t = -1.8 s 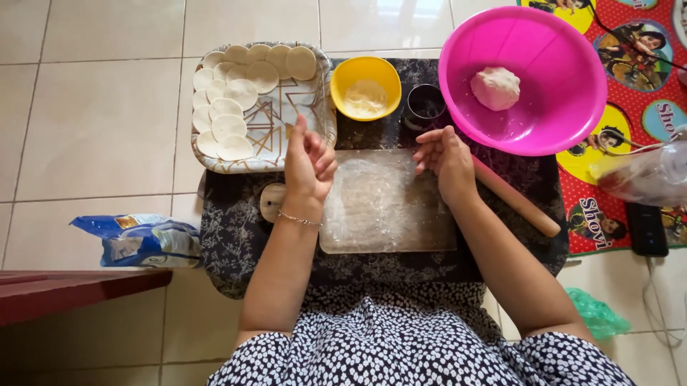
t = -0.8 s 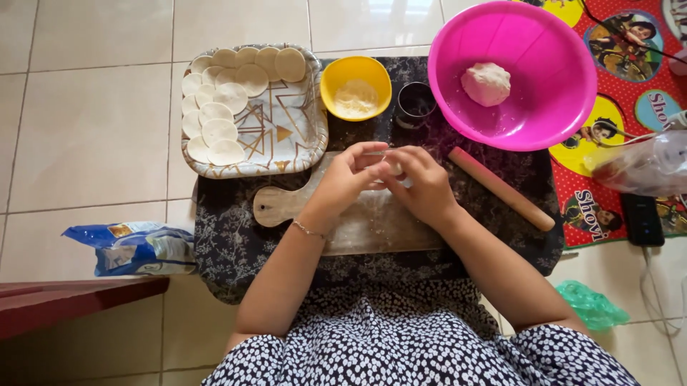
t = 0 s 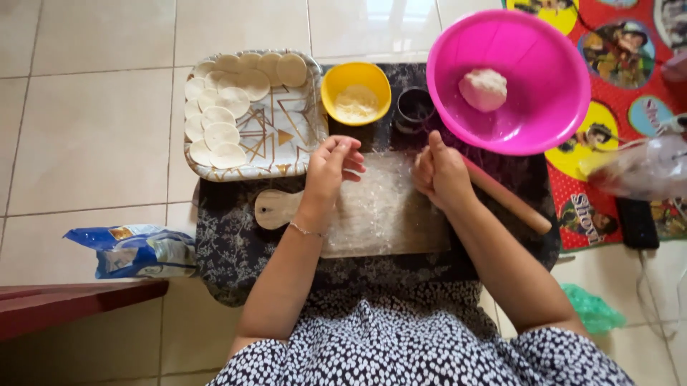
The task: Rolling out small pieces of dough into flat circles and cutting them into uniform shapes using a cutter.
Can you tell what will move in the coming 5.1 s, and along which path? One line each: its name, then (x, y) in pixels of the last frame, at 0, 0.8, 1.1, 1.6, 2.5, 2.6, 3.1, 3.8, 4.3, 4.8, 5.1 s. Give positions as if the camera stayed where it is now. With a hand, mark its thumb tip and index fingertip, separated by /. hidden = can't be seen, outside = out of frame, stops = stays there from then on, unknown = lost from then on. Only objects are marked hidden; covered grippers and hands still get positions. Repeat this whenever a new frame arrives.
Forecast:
small piece of dough: hidden hidden (427, 169) (436, 168) (452, 165) (453, 165) (452, 162) (451, 158) (451, 161) stops
right hand: (440, 130)/(428, 175) (433, 131)/(431, 173) (422, 164)/(412, 149) (459, 133)/(448, 171) (477, 127)/(463, 169) (468, 131)/(449, 159) (467, 131)/(452, 166) (466, 133)/(430, 135) (491, 127)/(467, 167) (467, 130)/(454, 168) (465, 133)/(440, 163)

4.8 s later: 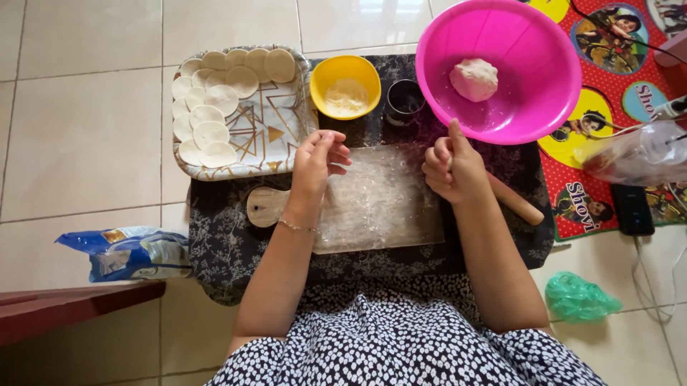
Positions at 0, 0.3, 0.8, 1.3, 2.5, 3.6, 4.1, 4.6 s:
small piece of dough: (442, 156) (442, 158) (305, 156) (290, 159) (274, 153) stops
left hand: (329, 133)/(341, 138) (336, 135)/(351, 141) (302, 126)/(310, 153) (278, 131)/(296, 152) (257, 128)/(277, 143) (253, 128)/(275, 142) (258, 128)/(277, 142) (259, 128)/(277, 143)
right hand: (456, 122)/(445, 161) (454, 125)/(430, 156) (370, 101)/(366, 93) (352, 97)/(348, 98) (383, 180)/(374, 160) (352, 233)/(370, 178) (342, 245)/(344, 192) (363, 220)/(392, 165)

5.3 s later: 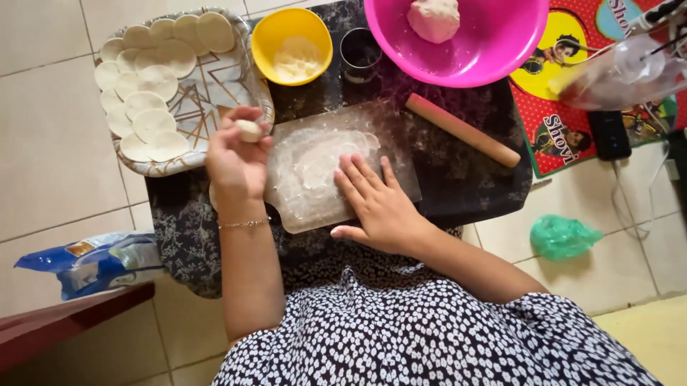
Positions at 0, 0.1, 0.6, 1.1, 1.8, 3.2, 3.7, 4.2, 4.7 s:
small piece of dough: (248, 130) (263, 130) (297, 140) (343, 158) (342, 158) (343, 157) (355, 170) stops
left hand: (238, 129)/(246, 111) (253, 125)/(258, 110) (313, 149)/(287, 131) (351, 166)/(342, 148) (347, 166)/(339, 146) (338, 164)/(321, 146) (358, 174)/(335, 147) (353, 170)/(336, 161) (357, 173)/(345, 161)
right hand: (331, 237)/(337, 173) (331, 233)/(334, 170) (334, 173)/(326, 148) (348, 149)/(340, 161) (344, 161)/(332, 146) (356, 152)/(351, 142) (358, 127)/(353, 161) (345, 137)/(354, 170) (347, 139)/(357, 167)

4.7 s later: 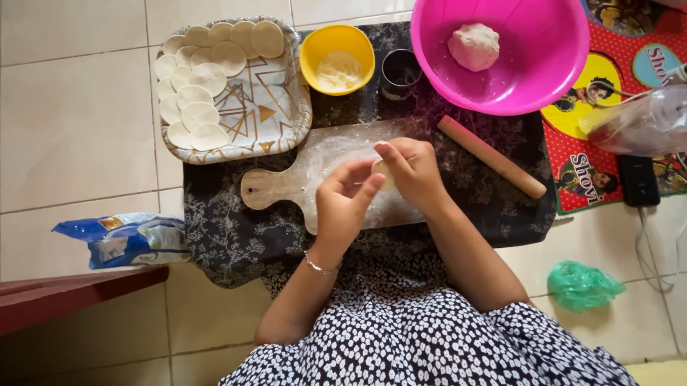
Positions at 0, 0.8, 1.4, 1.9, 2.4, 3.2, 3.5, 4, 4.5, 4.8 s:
small piece of dough: (382, 174) (386, 182) (390, 186) (383, 189) (377, 185) (377, 196) (383, 198) (375, 179) (370, 167) (364, 170)
left hand: (384, 176)/(374, 163) (391, 196)/(372, 158) (400, 198)/(391, 190) (385, 200)/(380, 197) (386, 195)/(368, 205) (387, 209)/(367, 213) (393, 215)/(377, 210) (385, 191)/(376, 191) (373, 170)/(365, 159) (362, 169)/(360, 163)
right hand: (378, 143)/(383, 171) (381, 141)/(383, 152) (393, 137)/(391, 155) (374, 149)/(380, 157) (373, 152)/(376, 173) (368, 166)/(391, 185) (371, 159)/(386, 194) (373, 144)/(378, 177) (371, 151)/(371, 151) (449, 136)/(456, 123)

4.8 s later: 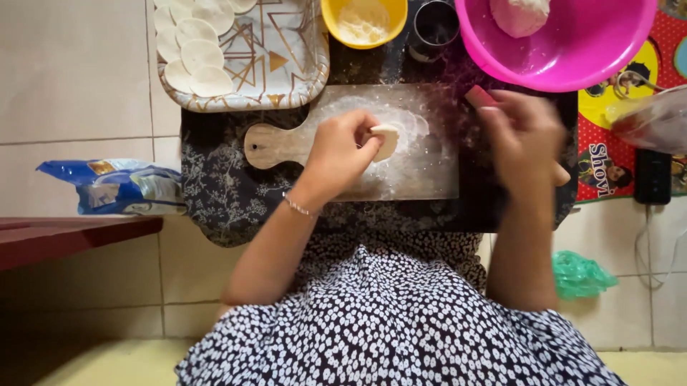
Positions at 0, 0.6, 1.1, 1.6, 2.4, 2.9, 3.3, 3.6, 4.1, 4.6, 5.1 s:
small piece of dough: (383, 140) (385, 130) (375, 135) (377, 132) (375, 131) (377, 136) (376, 136) (378, 133) (399, 134) (384, 138) (384, 138)
wooden rolling pin: (515, 134) (513, 133) (515, 138) (496, 126) (497, 123) (481, 118) (416, 116) (416, 112) (455, 116) (418, 112) (379, 137)
left hand: (381, 138)/(380, 132) (415, 193)/(391, 131) (402, 191)/(383, 138) (414, 188)/(391, 133) (416, 174)/(392, 126) (400, 182)/(376, 150) (399, 174)/(376, 144) (390, 162)/(373, 134) (380, 140)/(391, 101) (366, 157)/(362, 121) (376, 106)/(355, 60)
right hand: (482, 112)/(492, 97) (513, 150)/(532, 134) (522, 160)/(538, 145) (507, 153)/(522, 134) (502, 150)/(517, 130) (488, 145)/(502, 127) (433, 139)/(440, 115) (434, 136)/(441, 112) (467, 143)/(477, 120) (438, 138)/(443, 115) (413, 108)/(416, 103)

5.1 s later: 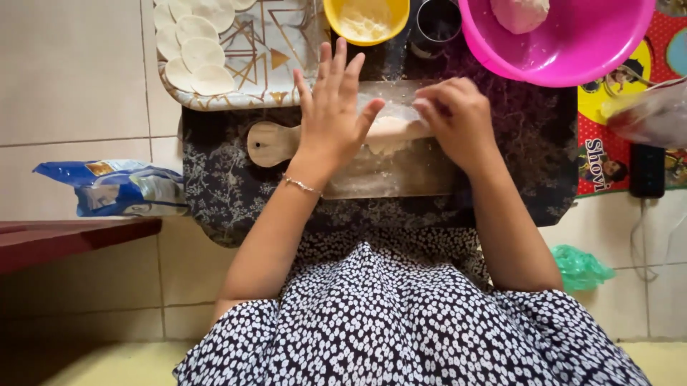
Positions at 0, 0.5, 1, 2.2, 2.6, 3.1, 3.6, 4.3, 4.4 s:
wooden rolling pin: (384, 131) (388, 131) (388, 124) (391, 130) (394, 144) (390, 132) (389, 135) (389, 133) (387, 128)
left hand: (382, 99)/(360, 53) (374, 94)/(345, 49) (369, 76)/(338, 30) (361, 100)/(336, 44) (372, 128)/(347, 76) (360, 96)/(328, 43) (359, 104)/(321, 54) (356, 100)/(313, 55) (354, 87)/(310, 41)
right hand: (418, 101)/(420, 96) (429, 95)/(430, 69) (426, 80)/(440, 44) (430, 87)/(455, 54) (434, 120)/(452, 82) (429, 93)/(453, 56) (433, 100)/(457, 62) (431, 91)/(453, 59) (430, 83)/(453, 52)

